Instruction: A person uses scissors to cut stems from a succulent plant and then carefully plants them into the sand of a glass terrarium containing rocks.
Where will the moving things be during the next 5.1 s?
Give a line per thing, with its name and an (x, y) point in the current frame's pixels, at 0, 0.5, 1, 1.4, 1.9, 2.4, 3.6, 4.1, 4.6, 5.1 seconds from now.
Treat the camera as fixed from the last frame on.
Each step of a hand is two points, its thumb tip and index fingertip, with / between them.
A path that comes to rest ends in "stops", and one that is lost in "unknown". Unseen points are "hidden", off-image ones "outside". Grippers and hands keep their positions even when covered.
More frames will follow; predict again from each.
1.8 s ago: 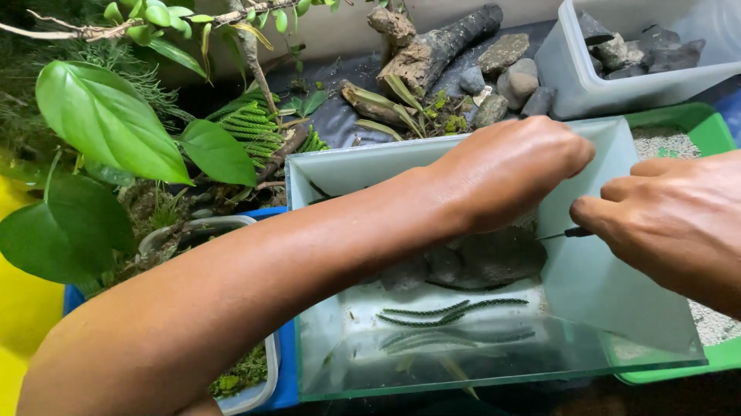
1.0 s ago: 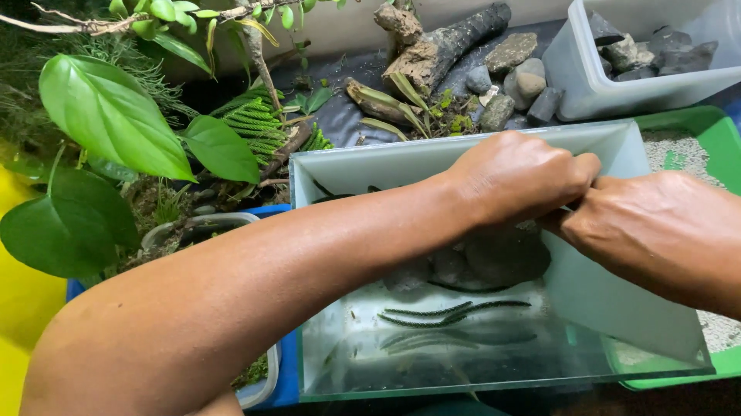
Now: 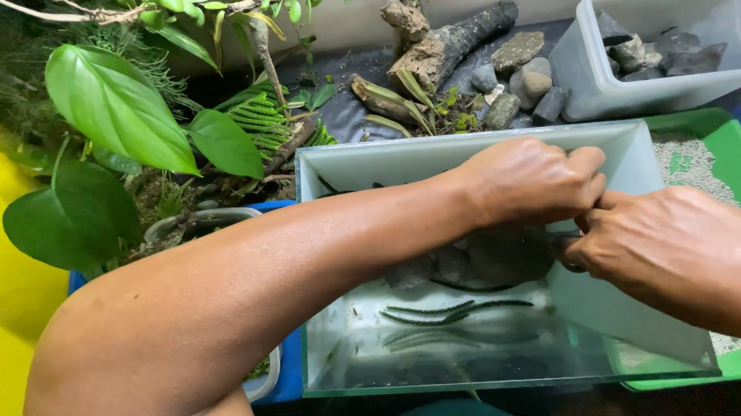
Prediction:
dark-handled scissors: (567, 238) (557, 238) (553, 234) (551, 229) hidden hidden hidden hidden hidden hidden
left hand: (579, 182)/(568, 189) (584, 175)/(580, 176) (582, 179)/(567, 183) (583, 182)/(572, 184) (582, 186)/(571, 184) (579, 184)/(566, 182) (576, 187)/(559, 184) (573, 188)/(550, 182) (573, 187)/(559, 176) (573, 184)/(560, 172)
right hand: (611, 254)/(606, 263) (589, 278)/(592, 295) (586, 276)/(576, 282) (588, 264)/(585, 278) (579, 240)/(559, 245) (592, 261)/(585, 272) (589, 244)/(579, 261) (565, 229)/(537, 224) (583, 260)/(570, 268) (578, 247)/(558, 250)

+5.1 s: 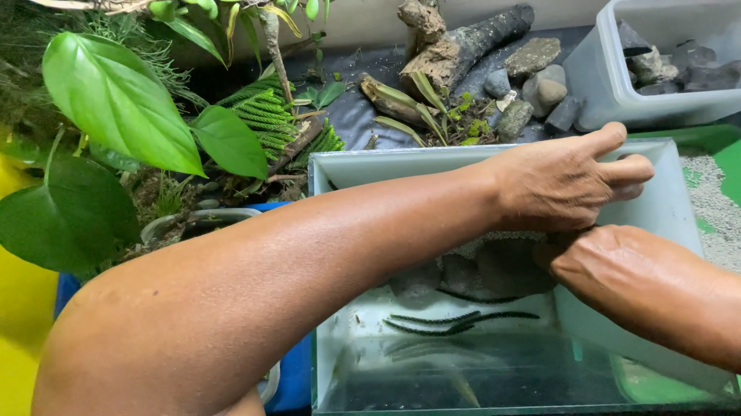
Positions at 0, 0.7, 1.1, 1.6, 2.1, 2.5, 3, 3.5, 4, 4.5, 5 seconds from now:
dark-handled scissors: hidden hidden (568, 244) hidden hidden hidden hidden (584, 208) (592, 205) stops
left hand: (591, 199)/(577, 186) (587, 201)/(572, 191) (591, 201)/(571, 188) (600, 200)/(591, 189) (639, 169)/(647, 159) (613, 140)/(627, 144) (611, 143)/(621, 142) (612, 148)/(625, 144) (606, 144)/(618, 144) stops
right hand: (589, 261)/(568, 264) (574, 240)/(554, 243) (599, 283)/(584, 286) (588, 259)/(571, 262) (580, 233)/(542, 209) (602, 228)/(583, 221) (604, 223)/(602, 234) (611, 223)/(613, 239) (609, 230)/(618, 247) stops

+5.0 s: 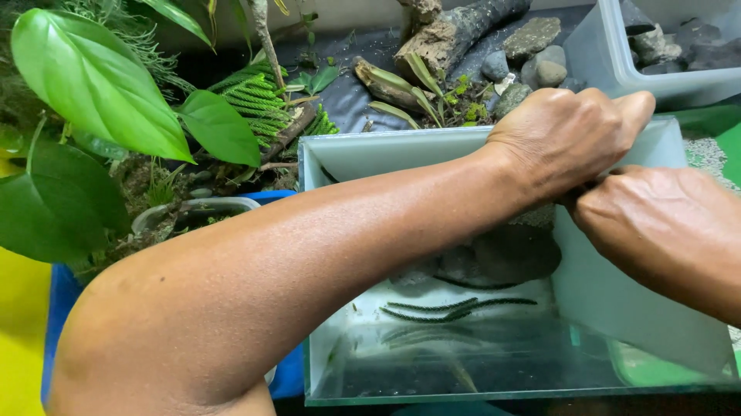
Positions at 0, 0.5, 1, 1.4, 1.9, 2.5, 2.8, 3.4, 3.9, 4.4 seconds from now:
left hand: (598, 118)/(611, 123) (602, 118)/(613, 125) (606, 127)/(615, 120) (601, 119)/(614, 120) (612, 107)/(623, 108) (619, 111)/(628, 110) (623, 107)/(630, 107) stops
right hand: (609, 211)/(613, 229) (600, 216)/(597, 226) (608, 200)/(600, 217) (607, 203)/(590, 206) (609, 207)/(607, 228) (608, 200)/(611, 224) (597, 208)/(601, 221) (595, 205)/(572, 200) (595, 203)/(590, 213) (609, 200)/(612, 221)

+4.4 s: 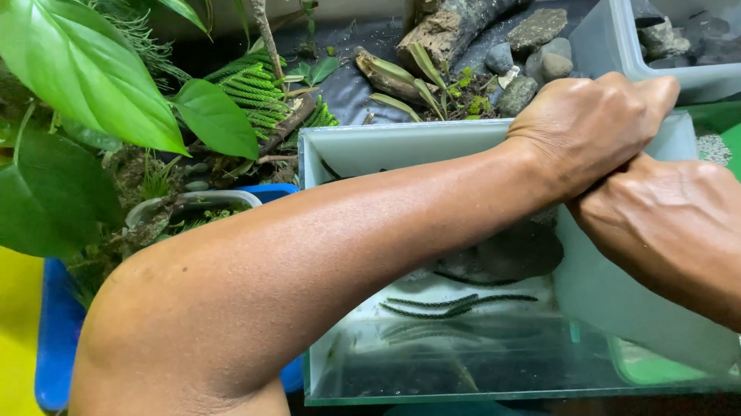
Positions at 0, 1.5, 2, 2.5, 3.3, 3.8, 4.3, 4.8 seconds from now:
dark-handled scissors: hidden (633, 182) (654, 132) (722, 160) (611, 188) (559, 226) (507, 220) (459, 239)
left hand: (627, 101)/(639, 106) (636, 129)/(612, 74) (372, 317)/(378, 243) outside (367, 249)/(347, 235) (317, 182)/(323, 207) (381, 188)/(358, 204) (360, 183)/(362, 198)
right hand: (613, 198)/(617, 220) (633, 176)/(648, 183) (733, 137)/(714, 110) outside (668, 231)/(632, 211) (595, 279)/(571, 242) (547, 276)/(560, 270) (515, 268)/(493, 278)

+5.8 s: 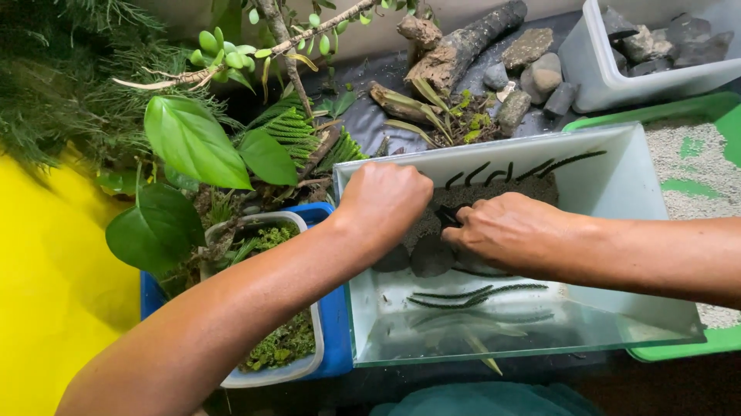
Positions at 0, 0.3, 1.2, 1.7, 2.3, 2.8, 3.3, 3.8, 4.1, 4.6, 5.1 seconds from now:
right hand: (477, 232)/(458, 234) (475, 224)/(454, 230) (481, 231)/(458, 234) (476, 229)/(454, 233) (460, 232)/(449, 234) (453, 232)/(450, 233) (466, 230)/(452, 234) (459, 242)/(449, 245) (472, 227)/(460, 230) (477, 215)/(451, 227) (481, 217)/(451, 227)

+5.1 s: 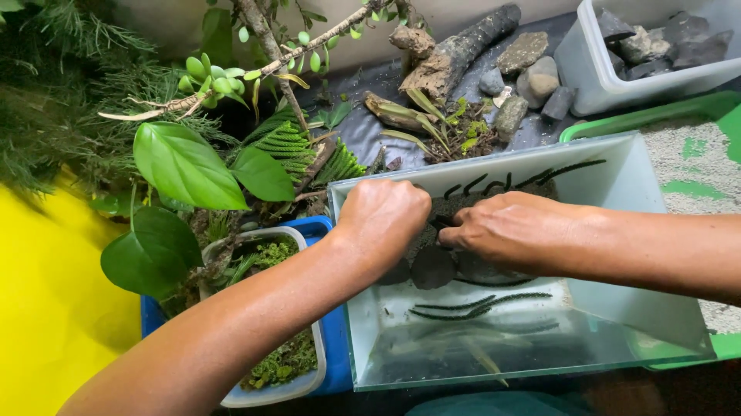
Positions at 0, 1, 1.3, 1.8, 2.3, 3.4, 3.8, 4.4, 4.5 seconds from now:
dark-handled scissors: (441, 222) (437, 222) (434, 220) (431, 219) (434, 220) (437, 238) (426, 232) (425, 228) (423, 227)
left hand: (406, 206)/(403, 218) (392, 207)/(392, 219) (389, 206)/(389, 220) (386, 209)/(387, 220) (384, 209)/(386, 222) (354, 214)/(362, 231) (360, 200)/(366, 222) (367, 203)/(361, 217) (366, 205)/(361, 219)
right hand: (480, 232)/(450, 241) (472, 229)/(442, 238) (473, 226)/(443, 236) (467, 226)/(436, 234) (473, 229)/(444, 239) (463, 254)/(457, 257) (454, 247)/(440, 246) (448, 244)/(436, 242) (445, 242)/(436, 241)

